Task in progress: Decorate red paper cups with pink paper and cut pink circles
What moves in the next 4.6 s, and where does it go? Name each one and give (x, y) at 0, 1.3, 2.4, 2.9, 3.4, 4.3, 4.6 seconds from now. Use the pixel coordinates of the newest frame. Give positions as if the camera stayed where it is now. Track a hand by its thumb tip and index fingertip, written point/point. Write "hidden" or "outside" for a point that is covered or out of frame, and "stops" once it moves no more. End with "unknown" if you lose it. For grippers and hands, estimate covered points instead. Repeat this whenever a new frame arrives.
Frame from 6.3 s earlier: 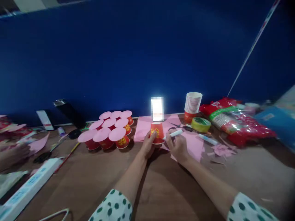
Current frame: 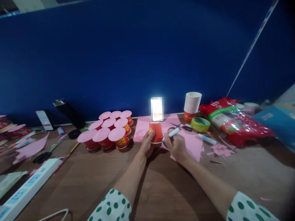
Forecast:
white glue pen: (172, 134) (172, 134) (179, 133) (171, 138) (167, 140) (166, 139) (165, 139)
right hand: (166, 134)/(165, 137) (166, 134)/(165, 137) (171, 133)/(169, 135) (166, 134)/(164, 132) stops

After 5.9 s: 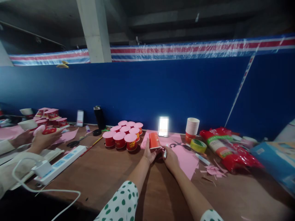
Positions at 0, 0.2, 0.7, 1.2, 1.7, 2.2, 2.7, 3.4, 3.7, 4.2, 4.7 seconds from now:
red paper cup: (154, 141) (154, 140) (154, 141) (154, 140) (155, 141) (155, 141) (160, 144) (163, 143) (161, 143) stops
white glue pen: (165, 153) (165, 154) (168, 152) (166, 154) (166, 154) (166, 155) (169, 153) (171, 151) (170, 151) stops
left hand: (148, 138)/(157, 140) (147, 138)/(157, 140) (147, 138)/(157, 140) (147, 138)/(156, 140) (147, 138)/(158, 140) (148, 138)/(158, 142) (154, 139)/(161, 142) (161, 145)/(161, 141) stops
right hand: (164, 151)/(162, 147) (163, 152)/(161, 147) (165, 149)/(164, 146) (164, 151)/(162, 149) (164, 152)/(162, 151) (163, 152)/(162, 151) (168, 152)/(165, 148) (170, 148)/(169, 145) (168, 150)/(167, 144) (165, 152)/(164, 144) (163, 150)/(165, 143)

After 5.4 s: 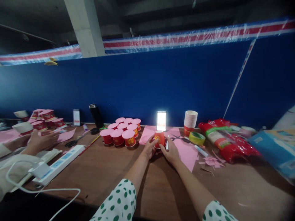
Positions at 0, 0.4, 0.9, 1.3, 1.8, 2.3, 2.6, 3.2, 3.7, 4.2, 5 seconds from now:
white glue pen: (167, 144) (168, 144) (167, 145) (167, 145) (166, 145) (167, 145) (166, 145) (172, 142) stops
right hand: (161, 145)/(164, 137) (162, 144)/(165, 137) (161, 146)/(164, 137) (161, 146)/(164, 137) (160, 147)/(163, 138) (160, 147)/(163, 138) (160, 147)/(163, 138) (165, 141)/(169, 134) stops

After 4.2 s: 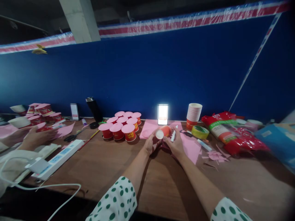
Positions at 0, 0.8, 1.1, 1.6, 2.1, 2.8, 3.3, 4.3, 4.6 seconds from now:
red paper cup: (163, 133) (164, 133) (162, 134) (158, 132) stops
white glue pen: (174, 134) (174, 134) (174, 135) (169, 138) stops
left hand: (158, 132)/(160, 128) (162, 137)/(161, 128) (166, 140)/(161, 127) (158, 131)/(158, 131) (154, 129)/(159, 130) (158, 132)/(157, 130) (158, 131)/(158, 130) (161, 133)/(158, 130) (160, 133)/(158, 130)
right hand: (164, 137)/(172, 127) (165, 136)/(173, 126) (166, 135)/(172, 127) (163, 138)/(165, 131) (161, 141)/(163, 133) (161, 141)/(163, 132) (161, 141)/(166, 129) (160, 142)/(164, 130) (160, 142)/(164, 130)

